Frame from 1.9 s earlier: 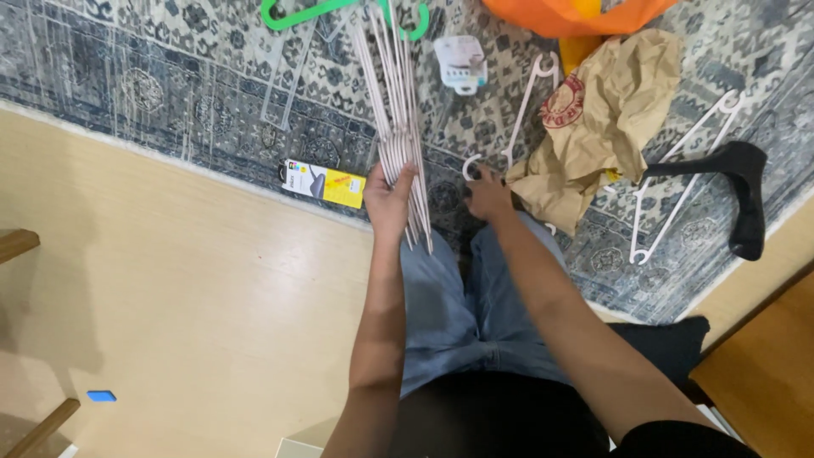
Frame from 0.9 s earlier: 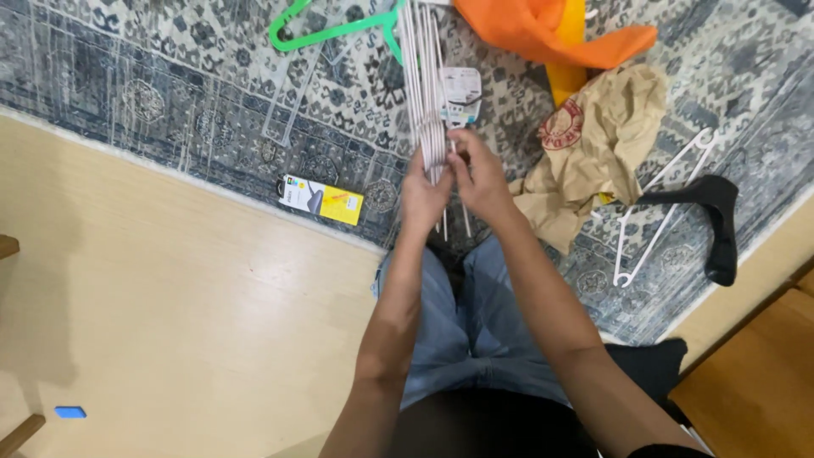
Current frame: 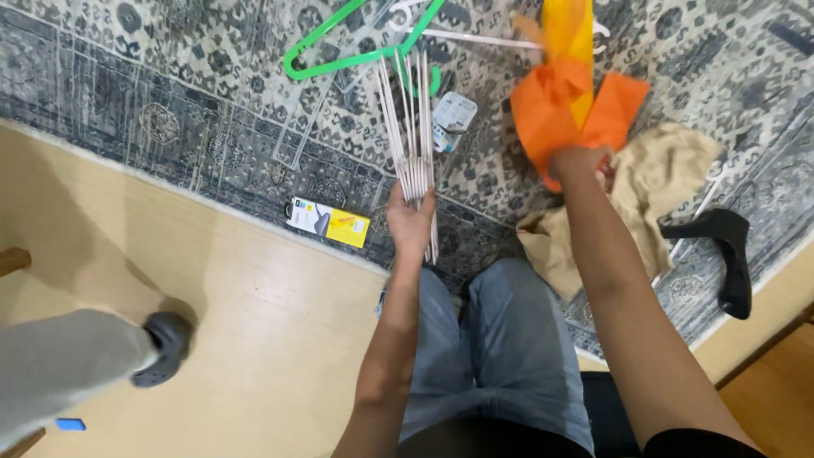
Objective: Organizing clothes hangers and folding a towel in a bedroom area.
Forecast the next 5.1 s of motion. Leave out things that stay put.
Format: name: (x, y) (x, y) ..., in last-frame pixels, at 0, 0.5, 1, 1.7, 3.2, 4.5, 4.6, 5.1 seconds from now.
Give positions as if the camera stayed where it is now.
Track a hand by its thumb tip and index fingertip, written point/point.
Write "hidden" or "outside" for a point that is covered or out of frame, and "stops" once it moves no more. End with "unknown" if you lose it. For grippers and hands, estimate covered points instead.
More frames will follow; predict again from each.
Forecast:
bundle of white hangers: (413, 150) (417, 149) (414, 155) (409, 159) (410, 174) (401, 180) (417, 176) (421, 232)
white plastic hanger: (483, 28) (483, 28) outside (481, 74) (567, 71) outside outside outside
orange fabric bag: (566, 121) (500, 132) (500, 132) (506, 177) (503, 246) stops
folded yellow bag: (568, 45) (568, 45) (568, 45) (547, 89) (595, 83) stops
left hand: (431, 189)/(420, 177) (438, 194)/(427, 184) (434, 202)/(424, 193) (424, 201)/(413, 193) (421, 211)/(413, 200) (405, 193)/(416, 179) (442, 201)/(434, 177) (439, 247)/(430, 231)
right hand: (549, 124)/(554, 113) (489, 71)/(499, 28) (505, 95)/(507, 39) (537, 167)/(540, 159) (511, 145)/(518, 145) (533, 239)/(524, 236) (547, 228)/(538, 226) (521, 195)/(500, 173)

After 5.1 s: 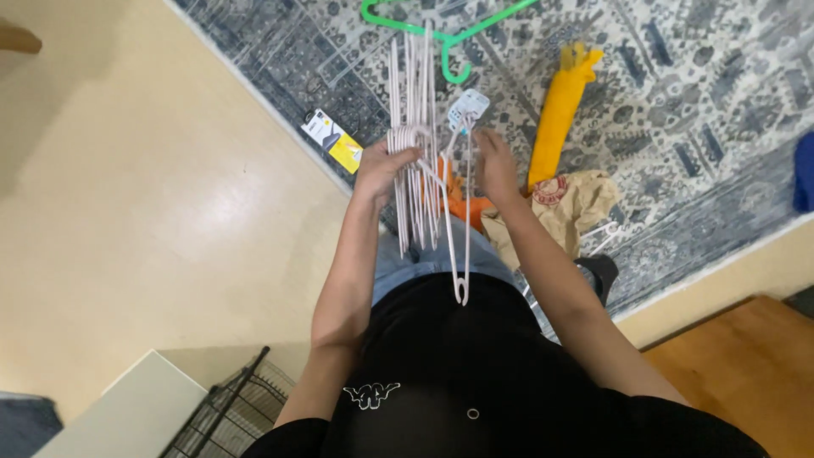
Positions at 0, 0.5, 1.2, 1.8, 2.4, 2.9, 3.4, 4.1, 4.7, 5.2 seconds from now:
bundle of white hangers: (412, 140) (354, 141) (358, 144) (348, 148) (342, 144) (356, 130) (353, 130) (377, 134) (368, 138) (359, 141)
white plastic hanger: (458, 210) (391, 179) hidden hidden hidden hidden hidden hidden hidden hidden
green plastic hanger: (445, 19) (445, 19) (445, 19) (427, 36) (462, 93) (364, 71) (319, 104) (352, 129) (327, 139) (323, 141)
left hand: (419, 154)/(418, 143) (375, 170)/(372, 158) (371, 177)/(369, 171) (361, 183)/(358, 176) (355, 179)/(352, 175) (375, 172)/(373, 167) (378, 177)/(371, 162) (376, 187)/(369, 156) (384, 161)/(369, 148) (371, 168)/(356, 150)
right hand: (482, 155)/(475, 132) (387, 181)/(379, 165) (449, 114)/(462, 80) (455, 118)/(465, 87) (508, 155)/(505, 146) (397, 152)/(400, 133) (379, 165)/(365, 147) (390, 179)/(378, 158) (378, 186)/(381, 157) (427, 90)/(430, 78)

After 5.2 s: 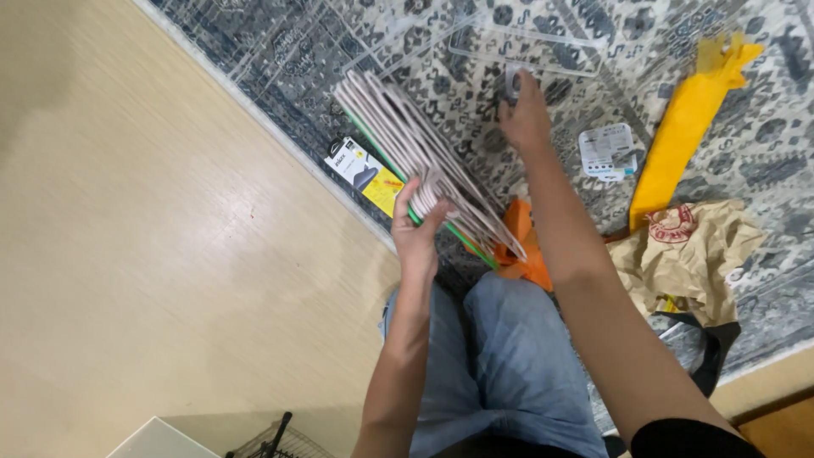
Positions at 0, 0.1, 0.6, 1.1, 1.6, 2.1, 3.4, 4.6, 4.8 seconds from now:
bundle of white hangers: (424, 168) (418, 170) (403, 178) (398, 175) (392, 173) (368, 194) (364, 198) (663, 322) (711, 357)
green plastic hanger: (413, 197) (410, 208) (389, 201) (383, 195) (381, 194) (359, 228) (350, 216) (633, 305) (685, 339)
clear plastic hanger: (525, 53) (528, 52) (567, 109) (536, 120) (370, 164) (337, 183) (357, 224) hidden hidden
clear plastic hanger: (410, 51) (410, 51) (410, 51) (410, 51) (410, 51) (410, 51) (462, 174) outside outside
left hand: (442, 204)/(419, 180) (437, 209)/(414, 185) (415, 207)/(395, 185) (419, 207)/(401, 188) (428, 208)/(404, 181) (400, 236)/(378, 220) (408, 240)/(389, 233) (663, 359)/(664, 339) (709, 390)/(709, 363)
right hand: (504, 93)/(509, 77) (504, 112)/(521, 75) (556, 138)/(562, 125) (554, 142)/(554, 126) (431, 198)/(413, 193) (427, 97)/(426, 62) (499, 178)/(508, 171) (639, 391)/(677, 373) (691, 433)/(742, 421)

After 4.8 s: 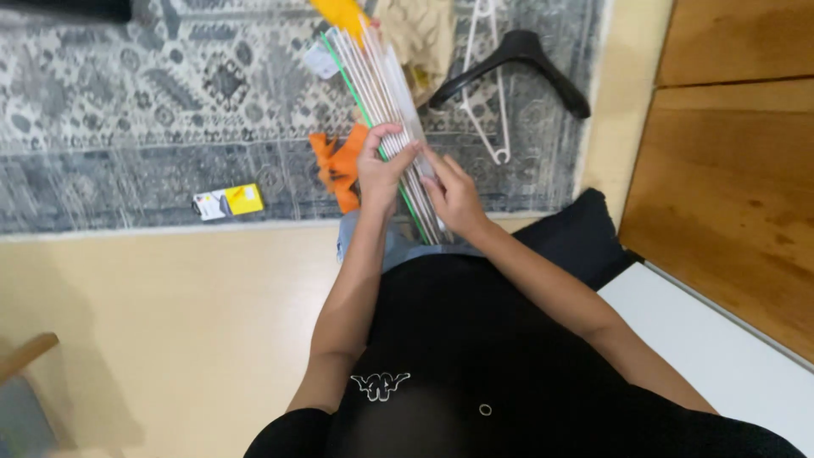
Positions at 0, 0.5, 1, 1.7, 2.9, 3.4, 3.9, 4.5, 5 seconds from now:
bundle of white hangers: (392, 127) (425, 61) (368, 24) (420, 49) (407, 44) (409, 54) (416, 50) (449, 33) (464, 70)
white plastic hanger: (485, 83) (485, 83) (485, 83) (485, 83) (485, 83) (486, 84) (480, 101) (483, 177) (495, 97)
green plastic hanger: (373, 134) (407, 72) (340, 39) (390, 42) (389, 22) (397, 33) (402, 32) (431, 25) (448, 59)
clear plastic hanger: (413, 127) (445, 49) outside (603, 60) hidden hidden hidden hidden hidden
left hand: (417, 142)/(400, 130) (427, 85)/(419, 46) (382, 52)/(384, 20) (409, 82)/(422, 56) (387, 100)/(391, 73) (390, 102)/(392, 76) (398, 98)/(397, 73) (438, 86)/(445, 58) (457, 124)/(465, 98)
right hand: (426, 174)/(425, 142) (432, 140)/(450, 90) (422, 105)/(433, 80) (614, 142)/(613, 133) (471, 118)/(481, 107) (464, 92)/(469, 91) (427, 142)/(432, 138) (511, 177)/(510, 187) (472, 137)/(483, 128)

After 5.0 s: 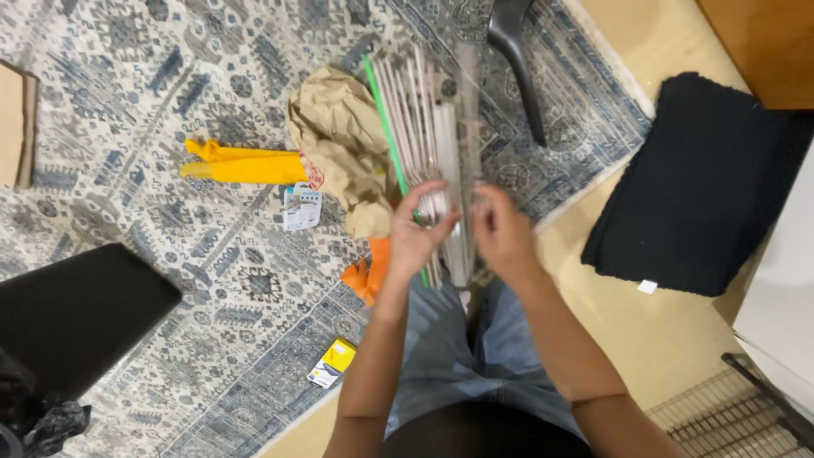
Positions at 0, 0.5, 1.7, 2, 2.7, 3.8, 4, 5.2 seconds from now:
bundle of white hangers: (420, 163) (427, 157) (552, 168) (792, 241) outside outside outside outside
white plastic hanger: (468, 165) (456, 144) hidden hidden hidden hidden hidden hidden
green plastic hanger: (397, 168) (407, 168) (465, 190) (573, 205) (576, 153) outside (657, 438) outside
black suit hanger: (509, 32) (509, 32) (607, 126) (690, 178) (790, 181) outside outside outside
left hand: (454, 212)/(442, 185) (462, 211)/(440, 172) (501, 190)/(484, 159) (596, 187)/(568, 135) (644, 155)/(642, 93) outside outside outside
right hand: (480, 207)/(484, 190) (463, 232)/(471, 198) (585, 255)/(595, 260) (649, 303)/(658, 297) (584, 271)/(618, 252) outside (589, 442)/(586, 412) outside

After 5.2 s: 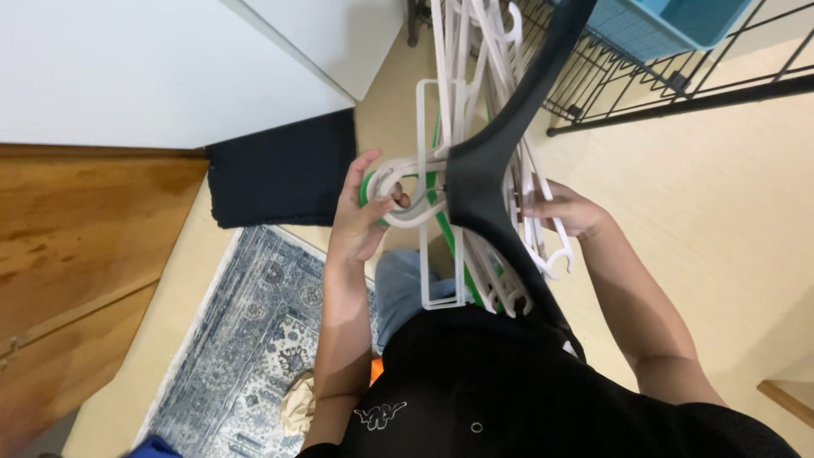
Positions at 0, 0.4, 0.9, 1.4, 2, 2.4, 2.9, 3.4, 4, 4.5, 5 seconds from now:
bundle of white hangers: (486, 165) (504, 139) (540, 51) (550, 23) outside outside outside hidden hidden hidden hidden
green plastic hanger: (448, 223) (449, 204) (518, 116) (532, 89) (552, 39) (580, 33) (580, 33) hidden hidden hidden hidden
black suit hanger: (483, 178) (480, 160) (544, 9) outside outside outside outside hidden hidden hidden hidden
left hand: (393, 203)/(378, 154) (372, 180)/(369, 134) outside outside outside outside (505, 165)/(482, 137) (337, 288)/(310, 281) (263, 336)/(236, 339) (227, 283)/(212, 287) (189, 421)/(173, 428)
right hand: (533, 212)/(519, 203) (534, 206)/(523, 152) (584, 37)/outside outside (559, 96)/(633, 9) (532, 107)/(561, 70) (521, 171)/(524, 147) (340, 292)/(319, 285) (257, 342)/(237, 341) (221, 309)/(192, 308) (177, 432)/(145, 439)

